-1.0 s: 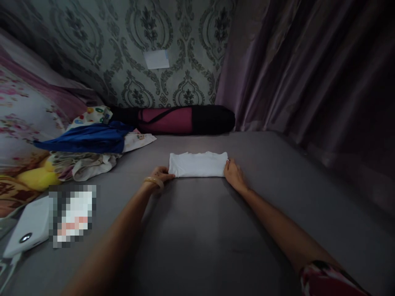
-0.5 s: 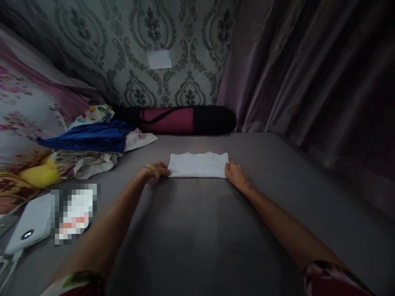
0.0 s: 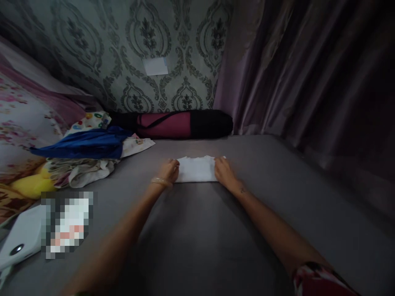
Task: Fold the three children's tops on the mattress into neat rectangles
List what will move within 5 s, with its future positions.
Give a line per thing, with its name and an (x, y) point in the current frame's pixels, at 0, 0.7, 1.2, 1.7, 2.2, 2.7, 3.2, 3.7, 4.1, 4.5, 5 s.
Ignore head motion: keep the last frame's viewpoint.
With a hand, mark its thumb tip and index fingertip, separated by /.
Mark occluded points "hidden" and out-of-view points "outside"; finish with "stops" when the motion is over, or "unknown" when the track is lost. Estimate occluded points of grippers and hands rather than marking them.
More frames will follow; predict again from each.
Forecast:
left hand: (176, 170)/(179, 167) (195, 168)/(193, 162) (189, 168)/(183, 161) (180, 171)/(175, 162) (177, 172)/(173, 165) (177, 172)/(173, 165) (176, 172)/(174, 164) (174, 170)/(172, 164) (170, 170)/(170, 163) (168, 169)/(171, 161) (167, 166)/(168, 161)
right hand: (217, 166)/(214, 162) (197, 170)/(195, 161) (204, 167)/(205, 159) (216, 167)/(218, 159) (213, 166)/(215, 159) (211, 166)/(213, 158) (204, 166)/(206, 159) (195, 167)/(196, 160) (187, 168)/(190, 159) (181, 167)/(184, 158) (173, 167)/(176, 158)

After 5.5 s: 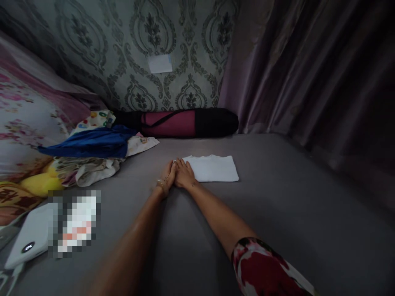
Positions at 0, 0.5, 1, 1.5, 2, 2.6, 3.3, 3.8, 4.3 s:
left hand: (174, 164)/(175, 160) (193, 166)/(191, 157) (199, 168)/(198, 161) (195, 167)/(191, 160) (191, 166)/(184, 160) (188, 166)/(184, 161) (183, 164)/(182, 161) (183, 163)/(183, 161) (180, 150)/(181, 145)
right hand: (173, 174)/(174, 162) (200, 168)/(200, 158) (201, 169)/(201, 160) (206, 167)/(206, 159) (212, 166)/(215, 158) (220, 166)/(222, 159) (224, 162)/(220, 159) (223, 162)/(221, 159) (231, 152)/(228, 148)

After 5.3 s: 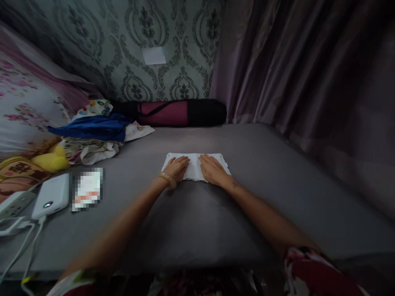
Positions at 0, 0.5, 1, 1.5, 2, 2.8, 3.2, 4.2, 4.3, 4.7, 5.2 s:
left hand: (184, 168)/(190, 161) (192, 163)/(191, 157) (187, 162)/(185, 157) (180, 162)/(177, 157) (176, 163)/(175, 156) (164, 164)/(167, 157) (162, 164)/(165, 158) (157, 165)/(162, 158) (157, 167)/(162, 158) (169, 169)/(172, 162) (171, 171)/(172, 166)
right hand: (203, 167)/(198, 159) (194, 164)/(194, 155) (198, 164)/(198, 156) (206, 163)/(207, 155) (207, 161)/(208, 154) (190, 163)/(191, 156) (180, 164)/(182, 156) (161, 164)/(164, 156) (165, 160)/(167, 153) (182, 166)/(183, 157) (197, 163)/(199, 155)

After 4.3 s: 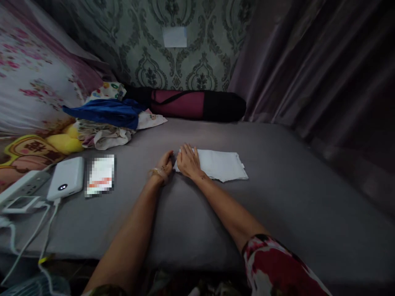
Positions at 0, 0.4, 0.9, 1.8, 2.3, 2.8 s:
white children's top: (210, 164) (210, 164) (210, 164) (214, 167) (212, 166) (294, 177)
left hand: (169, 159)/(174, 151) (182, 163)/(185, 156) (184, 165)/(184, 160) unknown
right hand: (180, 154)/(181, 146) (196, 162)/(198, 153) (212, 161)/(214, 152) (239, 164)/(242, 165) (235, 167)/(234, 161) (312, 180)/(308, 172)

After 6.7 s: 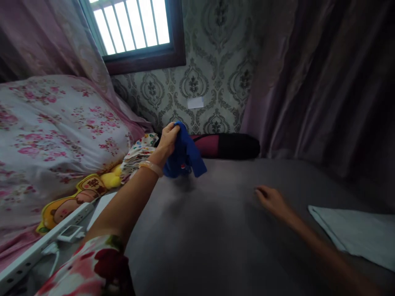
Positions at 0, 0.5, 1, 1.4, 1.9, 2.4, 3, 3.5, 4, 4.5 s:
blue Pepsi T-shirt: (183, 153) (228, 186) (254, 225) (259, 229) (251, 227) (246, 224) (250, 223) (240, 210) (235, 181) (234, 169)
left hand: (181, 127)/(179, 128) (225, 153)/(223, 147) (228, 185)/(224, 192) (241, 199)/(246, 192) (258, 194)/(258, 194) (212, 182)/(217, 196) (222, 202)/(222, 200) (205, 172)/(204, 172) (187, 127)/(189, 127) (192, 118)/(193, 120)
right hand: (256, 191)/(252, 191) (245, 180)/(240, 180) (269, 191)/(277, 206) (261, 197)/(271, 210) (262, 200)/(255, 196) (262, 198)/(259, 200) (270, 195)/(268, 198) (267, 189)/(264, 188) (289, 127)/(280, 125) (280, 115)/(271, 118)

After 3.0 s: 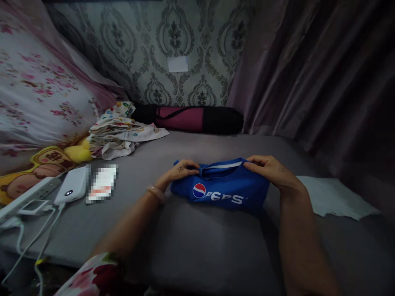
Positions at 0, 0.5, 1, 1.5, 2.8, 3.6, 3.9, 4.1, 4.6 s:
blue Pepsi T-shirt: (220, 187) (211, 174) (203, 138) (206, 131) (211, 134) (198, 135) (190, 175) (201, 193) (202, 200)
left hand: (200, 172)/(201, 170) (182, 143)/(182, 143) (150, 81)/(155, 82) (160, 70)/(163, 76) (168, 74)/(170, 80) unknown
right hand: (242, 164)/(241, 166) (241, 158)/(239, 158) (271, 88)/(262, 88) (265, 73)/(255, 78) (264, 78)/(257, 82) unknown

